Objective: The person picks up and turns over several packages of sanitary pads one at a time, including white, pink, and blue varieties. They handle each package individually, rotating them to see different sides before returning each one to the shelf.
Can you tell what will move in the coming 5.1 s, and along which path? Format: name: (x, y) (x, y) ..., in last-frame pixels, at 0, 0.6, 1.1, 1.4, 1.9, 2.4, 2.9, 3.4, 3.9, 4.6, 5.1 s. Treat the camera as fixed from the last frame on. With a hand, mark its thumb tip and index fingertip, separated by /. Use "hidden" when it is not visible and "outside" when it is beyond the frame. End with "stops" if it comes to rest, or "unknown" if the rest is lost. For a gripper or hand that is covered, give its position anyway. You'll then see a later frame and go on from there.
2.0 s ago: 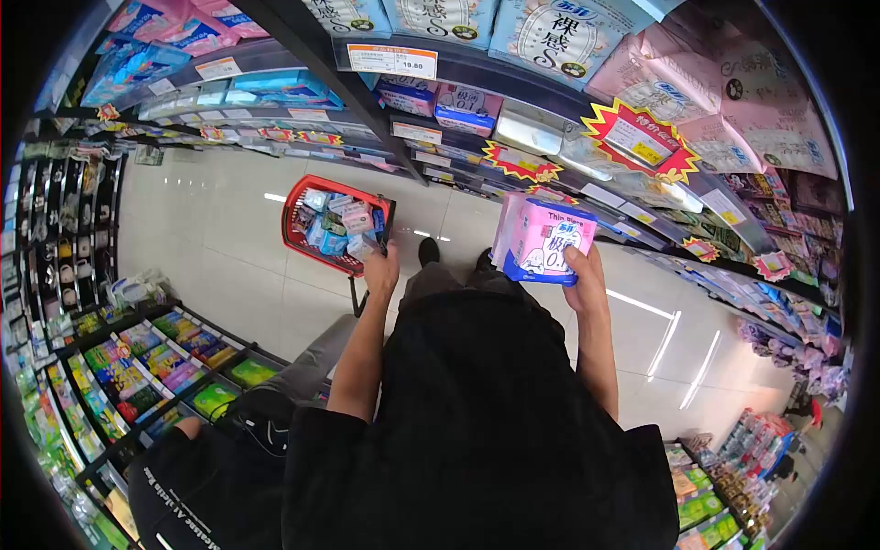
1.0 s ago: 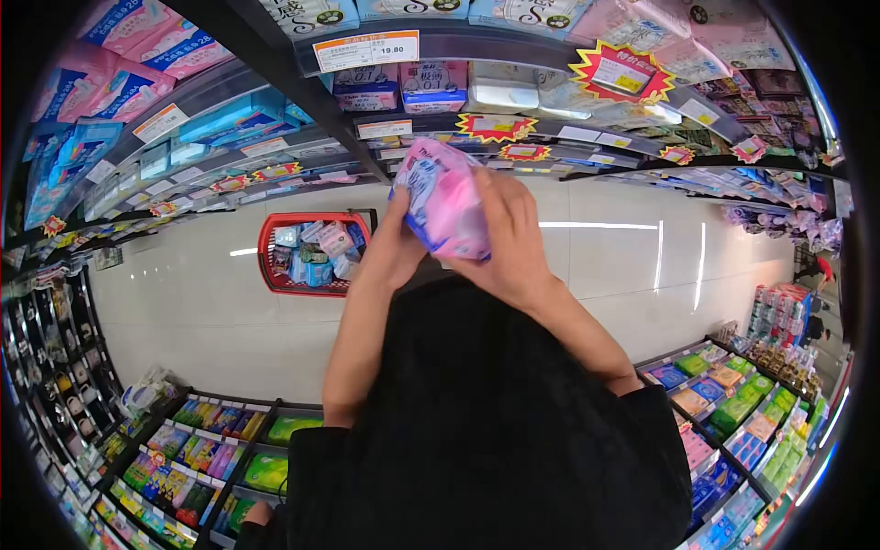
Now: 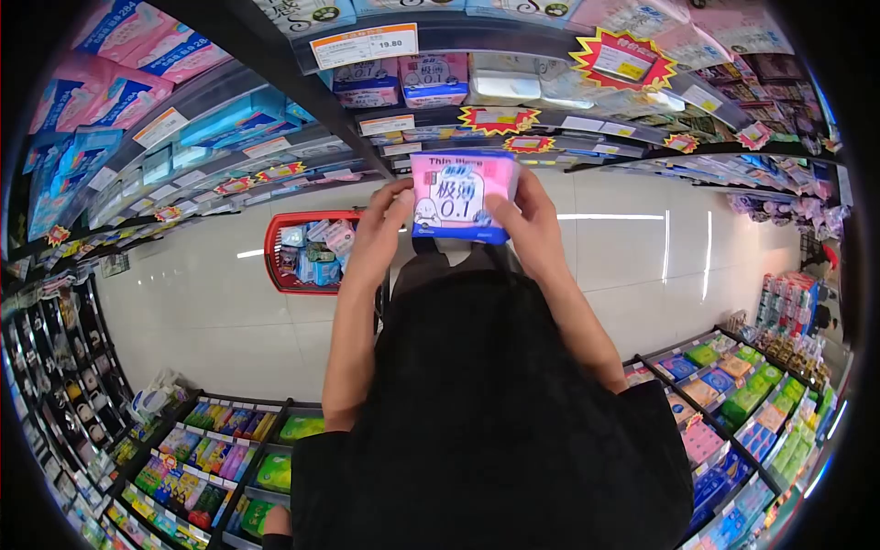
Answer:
pink and blue sanitary pad pack: (462, 197) (467, 191) (435, 80) (433, 73) (437, 77) (447, 70) stops
light blue sanitary pad pack: hidden hidden hidden hidden outside outside outside outside (592, 146) (569, 181) (577, 188)
left hand: (407, 193)/(410, 182) (437, 209)/(412, 167) (424, 98)/(402, 61) (420, 89)/(411, 76) (419, 90)/(398, 54) (442, 83)/(436, 30) outside (676, 38)/outside (588, 229)/(524, 149) (562, 209)/(521, 123) (574, 214)/(537, 131)
right hand: (484, 200)/(496, 162) (500, 186)/(500, 156) (452, 88)/(466, 59) (454, 73)/(463, 61) (464, 76)/(479, 50) (630, 61)/(640, 27) unknown

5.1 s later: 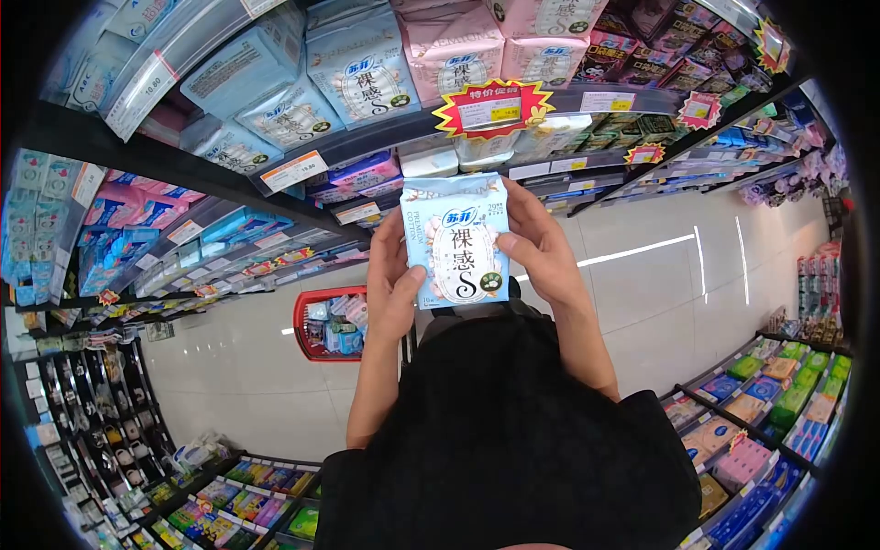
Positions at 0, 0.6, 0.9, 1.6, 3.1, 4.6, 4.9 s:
light blue sanitary pad pack: (458, 242) (475, 234) (473, 231) (470, 231) (440, 257) (490, 239) (462, 254)
left hand: (422, 268)/(400, 209) (456, 265)/(418, 209) (474, 263)/(419, 201) (436, 249)/(416, 216) (416, 245)/(483, 240) (462, 280)/(433, 214) (456, 273)/(412, 235)
right hand: (496, 241)/(498, 180) (500, 239)/(499, 195) (520, 209)/(487, 206) (532, 217)/(510, 200) (499, 239)/(492, 204) (503, 269)/(498, 222) (495, 281)/(485, 217)

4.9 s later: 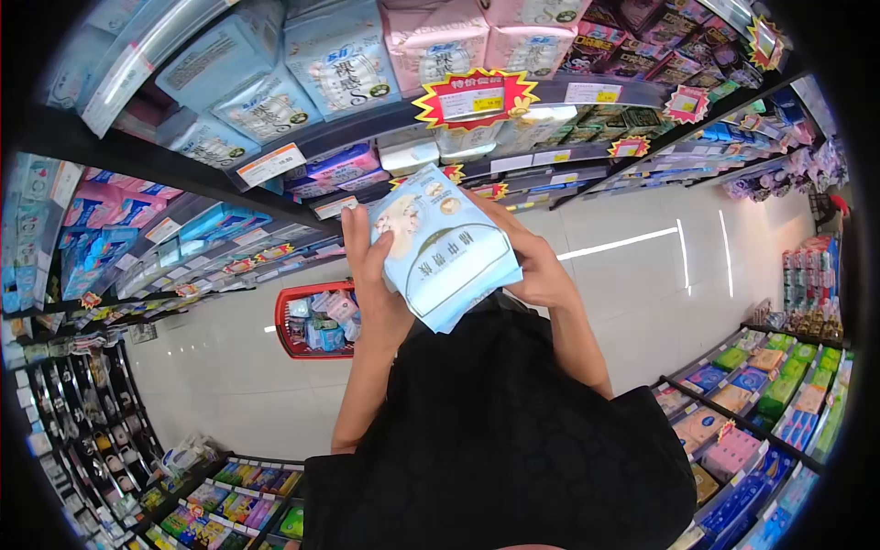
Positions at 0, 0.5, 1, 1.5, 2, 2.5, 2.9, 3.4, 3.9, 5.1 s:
light blue sanitary pad pack: (443, 247) (419, 223) (385, 124) (355, 25) (330, 6) (312, 8) (317, 15) stops
light blue sanitary pad pack: (216, 59) (216, 59) (216, 59) (216, 59) (216, 59) (216, 59) (222, 60) (218, 71) (239, 140) (439, 237)
left hand: (437, 267)/(391, 228) (410, 270)/(378, 214) (387, 220)/(312, 130) (357, 110)/(303, 50) (303, 63)/(287, 41) (178, 114)/(153, 103) (193, 89)/(160, 61) (161, 77)/(177, 74) (191, 195)/(206, 180) (376, 245)/(358, 202)
right hand: (478, 275)/(467, 209) (470, 243)/(463, 186) (448, 175)/(445, 123) (393, 55)/(400, 48) (366, 27)/(407, 9) (350, 28)/outside (249, 131)/(272, 61) (189, 137)/(255, 59) (313, 272)/(302, 161) (504, 235)/(473, 217)

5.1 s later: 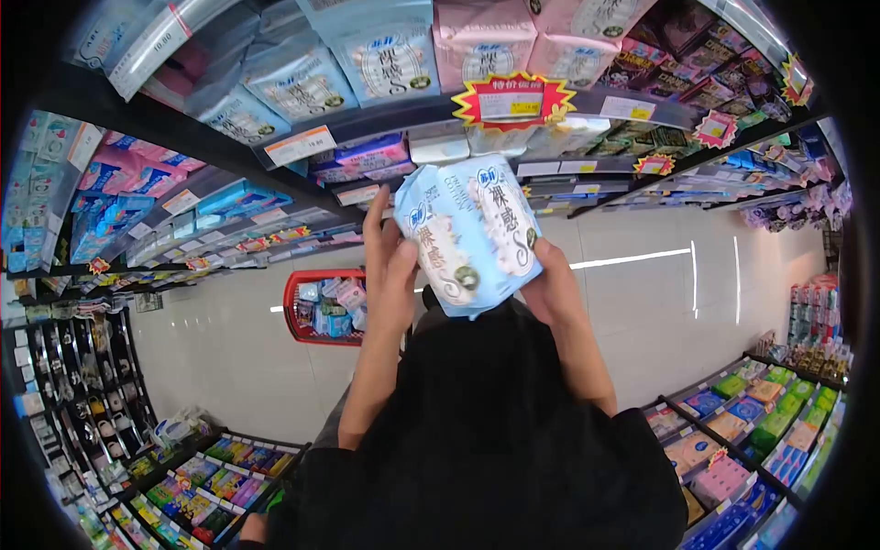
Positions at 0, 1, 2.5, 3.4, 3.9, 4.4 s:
light blue sanitary pad pack: (466, 235) (459, 222) (470, 253) (434, 231) (408, 251) (461, 253)
left hand: (407, 238)/(389, 192) (411, 236)/(433, 218) (474, 293)/(429, 209) (378, 243)/(447, 216) (371, 262)/(434, 227) (410, 292)/(414, 221)
right hand: (532, 240)/(501, 219) (494, 301)/(511, 241) (506, 282)/(511, 237) (497, 305)/(507, 247) (480, 317)/(486, 253) (509, 257)/(499, 218)

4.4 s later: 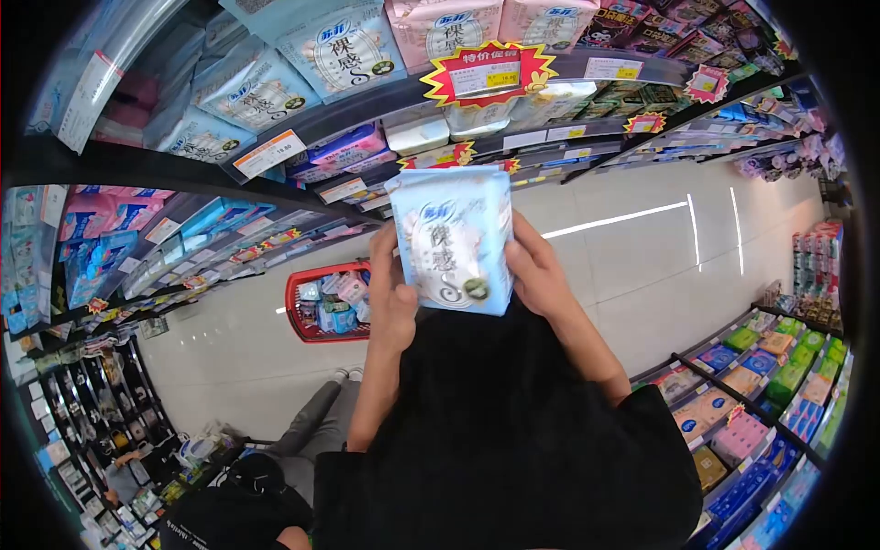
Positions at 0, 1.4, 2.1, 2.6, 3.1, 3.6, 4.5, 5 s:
light blue sanitary pad pack: (454, 239) (174, 158) (184, 88) (200, 55) (190, 61) stops
red wheeled shopping basket: (335, 302) (335, 302) (335, 302) (335, 302) (335, 302) (335, 302) (345, 304) (369, 302)
left hand: (400, 298)/(397, 217) (205, 236)/(151, 186) (187, 133)/(152, 115) (190, 76)/(151, 76) (190, 105)/(135, 104) (371, 297)/(360, 289) (397, 316)/(396, 322) (449, 283)/(437, 273)
right hand: (502, 244)/(487, 201) (219, 230)/(210, 95) (300, 10)/outside outside outside (529, 213)/(540, 181) (616, 219)/(614, 199) (645, 178)/(638, 157)

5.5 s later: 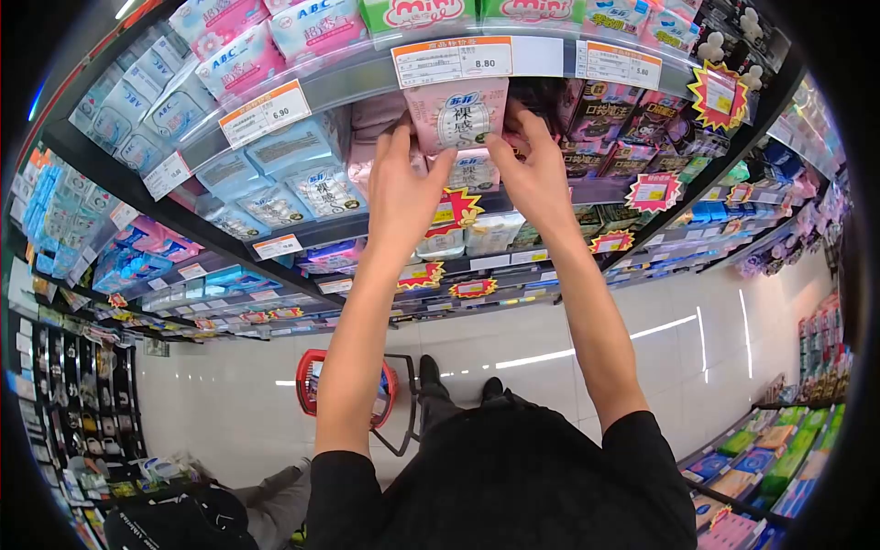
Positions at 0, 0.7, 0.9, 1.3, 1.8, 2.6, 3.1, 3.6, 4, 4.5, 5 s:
light pink sanitary pad pack: (458, 117) (501, 263) (521, 288) (535, 312) (537, 313) (521, 324) (524, 344) (518, 339) (514, 321) (528, 337) (525, 333)
left hand: (448, 155)/(415, 126) (486, 292)/(452, 255) (478, 289)/(454, 249) (509, 306)/(506, 279) (511, 319)/(501, 289) (494, 304)/(492, 306) (489, 314)/(498, 309) (489, 327)/(492, 314) (463, 327)/(481, 312) (495, 346)/(488, 328) (507, 355)/(488, 304)
right hand: (490, 140)/(504, 107) (533, 298)/(547, 244) (550, 315)/(561, 262) (573, 309)/(548, 299) (565, 310)/(540, 304) (552, 321)/(523, 335) (564, 314)/(541, 355) (551, 334)/(542, 351) (544, 351)/(547, 321) (558, 348)/(544, 336) (555, 333)/(546, 318)

